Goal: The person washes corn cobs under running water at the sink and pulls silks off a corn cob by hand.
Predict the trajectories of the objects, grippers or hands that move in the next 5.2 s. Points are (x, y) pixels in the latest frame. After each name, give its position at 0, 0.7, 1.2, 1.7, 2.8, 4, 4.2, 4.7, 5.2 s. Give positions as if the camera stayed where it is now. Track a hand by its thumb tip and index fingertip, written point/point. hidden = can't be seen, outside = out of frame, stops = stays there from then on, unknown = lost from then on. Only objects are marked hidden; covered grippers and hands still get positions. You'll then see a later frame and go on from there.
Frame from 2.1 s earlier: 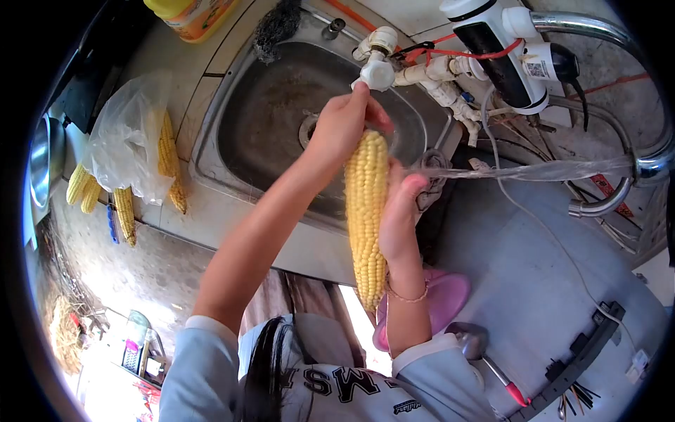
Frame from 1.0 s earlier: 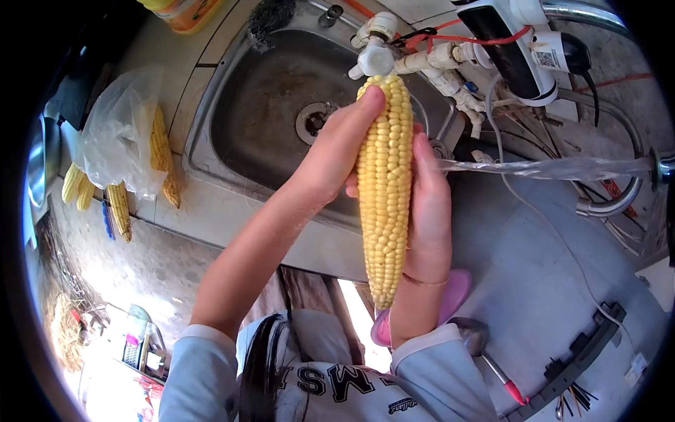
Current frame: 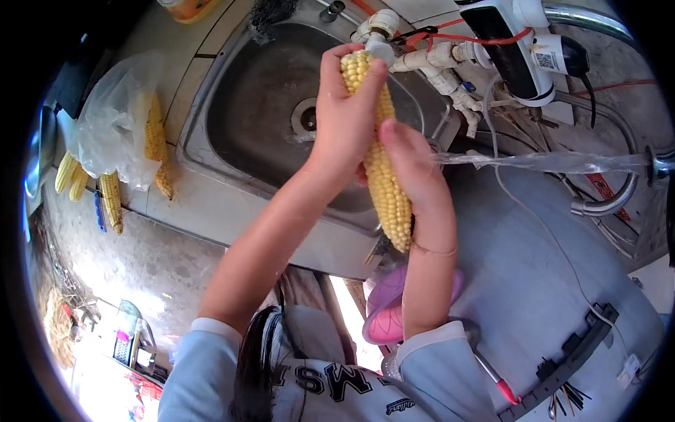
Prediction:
pale yellow corn cob: (381, 153) (345, 126) (243, 133) (273, 142) (310, 157) (396, 157) (394, 159) (396, 162) (400, 176)
left hand: (382, 66)/(368, 53) (322, 29)/(316, 27) (171, 61)/(186, 53) (205, 60)/(219, 53) (250, 62)/(259, 57) (379, 146)/(379, 131) (339, 99)/(344, 108) (390, 159)/(369, 111) (363, 50)/(385, 76)
right hand: (379, 128)/(361, 133) (360, 125)/(343, 121) (474, 121)/(386, 100) (486, 99)/(382, 76) (414, 149)/(416, 131) (422, 202)/(411, 166) (419, 209)/(411, 169) (436, 218)/(403, 177) (441, 232)/(406, 195)

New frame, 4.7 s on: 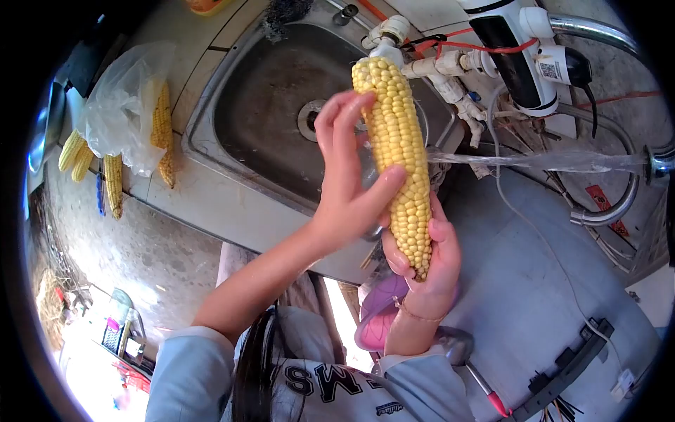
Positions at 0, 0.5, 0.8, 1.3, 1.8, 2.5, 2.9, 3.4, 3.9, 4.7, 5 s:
pale yellow corn cob: (399, 160) (402, 176) (406, 174) (427, 190) (436, 212) (460, 227) (435, 222) (427, 210) (427, 203) (431, 176) (448, 157)
left hand: (393, 157)/(375, 108) (373, 51)/(393, 78) (342, 53)/(368, 63) (387, 137)/(401, 130) (366, 91)/(365, 97) (367, 131)/(400, 135) (380, 153)/(392, 145) (429, 177)/(422, 119) (389, 102)/(402, 94) (383, 96)/(404, 80) (433, 136)/(453, 119)
right hand: (436, 218)/(405, 177) (440, 233)/(407, 195) (446, 234)/(416, 192) (470, 244)/(438, 210) (485, 271)/(452, 243) (483, 288)/(468, 251) (456, 281)/(455, 243) (427, 275)/(450, 230) (446, 281)/(456, 233) (457, 260)/(445, 210) (421, 250)/(470, 210)

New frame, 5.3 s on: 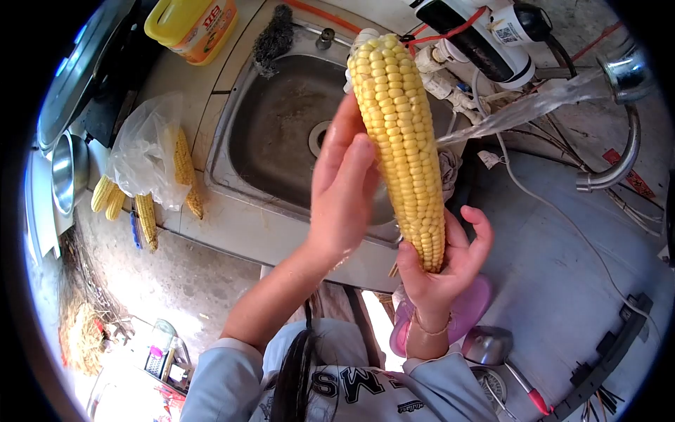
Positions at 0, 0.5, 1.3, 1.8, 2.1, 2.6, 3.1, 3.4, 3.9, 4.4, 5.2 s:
pale yellow corn cob: (405, 148) (421, 161) (430, 164) (434, 155) (417, 156) (420, 162) (415, 160) (418, 147) (419, 168) (406, 160) (366, 127)
left hand: (365, 130)/(372, 93) (356, 125)/(366, 99) (372, 115)/(369, 90) (388, 104)/(385, 90) (366, 74)/(362, 79) (381, 85)/(380, 73) (346, 73)/(374, 80) (360, 90)/(399, 92) (343, 112)/(362, 109) (414, 148)/(389, 87) (363, 73)/(376, 63)
right hand: (405, 243)/(469, 201) (424, 260)/(452, 210) (446, 260)/(450, 213) (429, 251)/(454, 213) (427, 246)/(449, 209) (440, 258)/(441, 215) (423, 251)/(456, 217) (419, 243)/(459, 208) (451, 247)/(416, 205) (452, 218)/(391, 200) (405, 153)/(411, 156)

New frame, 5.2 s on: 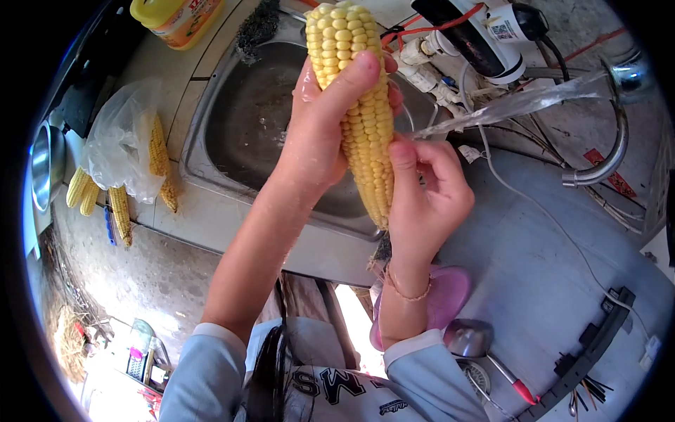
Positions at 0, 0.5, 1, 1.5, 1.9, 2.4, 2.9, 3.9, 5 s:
pale yellow corn cob: (360, 111) (353, 107) (345, 108) (349, 88) (356, 99) (348, 78) (336, 85) (335, 61) (412, 62)
left hand: (364, 52)/(373, 47) (291, 47)/(359, 27) (310, 29)/(346, 40) (335, 22)/(356, 32) (340, 31)/(352, 41) (332, 24)/(347, 35) (310, 24)/(329, 28) outside (446, 113)/outside
right hand: (396, 141)/(402, 144) (440, 130)/(418, 160) (410, 133)/(391, 139) (383, 133)/(398, 127) (416, 127)/(411, 135) (376, 140)/(391, 140) (418, 123)/(415, 128) (414, 117)/(359, 121) (449, 132)/(392, 130)

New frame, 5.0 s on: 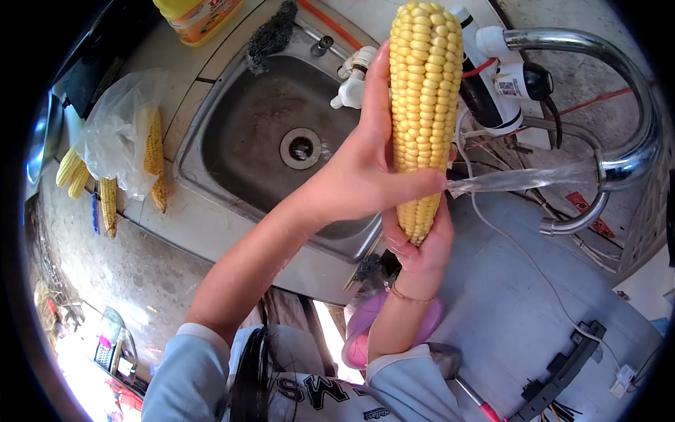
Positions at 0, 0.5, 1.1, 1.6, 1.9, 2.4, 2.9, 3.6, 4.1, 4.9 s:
pale yellow corn cob: (423, 116) (400, 103) (397, 117) (395, 144) (387, 139) (363, 128) (178, 146) (63, 150) (80, 132) (80, 131)
black faucet lever handle: (545, 98) (545, 98) (545, 98) (543, 91) (541, 96) (533, 75) (539, 90) stops
left hand: (447, 177)/(402, 44) (422, 160)/(366, 43) (424, 194)/(360, 37) (367, 65)/(437, 80) (364, 59)/(439, 77) (318, 57)/(394, 65) (152, 185)/(140, 149) (60, 162)/(52, 139) (78, 139)/(70, 115) (134, 193)/(133, 182)
right hand: (443, 181)/(392, 173) (419, 175)/(400, 168) (464, 83)/(450, 82) (554, 98)/(555, 97) (541, 94)/(544, 110) (528, 76)/(524, 89) (520, 91)/(548, 91) (503, 101)/(545, 97) (489, 99)/(543, 91) (179, 182)/(181, 166)

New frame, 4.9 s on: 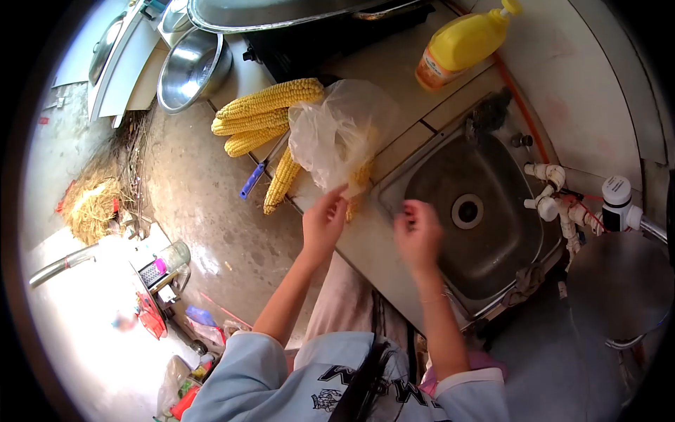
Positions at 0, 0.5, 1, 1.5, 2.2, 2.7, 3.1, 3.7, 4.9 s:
golden yellow corn cob: (360, 174) (368, 175) (462, 241) (457, 266) (397, 262) (314, 262) (298, 277) (367, 321) outside
left hand: (343, 202)/(345, 190) (322, 178)/(316, 160) (431, 223)/(434, 207) (464, 213)/(477, 216) (393, 216)/(425, 216) (315, 235)/(346, 229) (321, 269)/(343, 273) (407, 329)/(415, 328) outside
right hand: (401, 217)/(408, 205) (357, 206)/(383, 170) (474, 295)/(468, 243) (478, 273)/(462, 287) (526, 290)/(517, 271) outside outside (347, 378)/(348, 374) outside

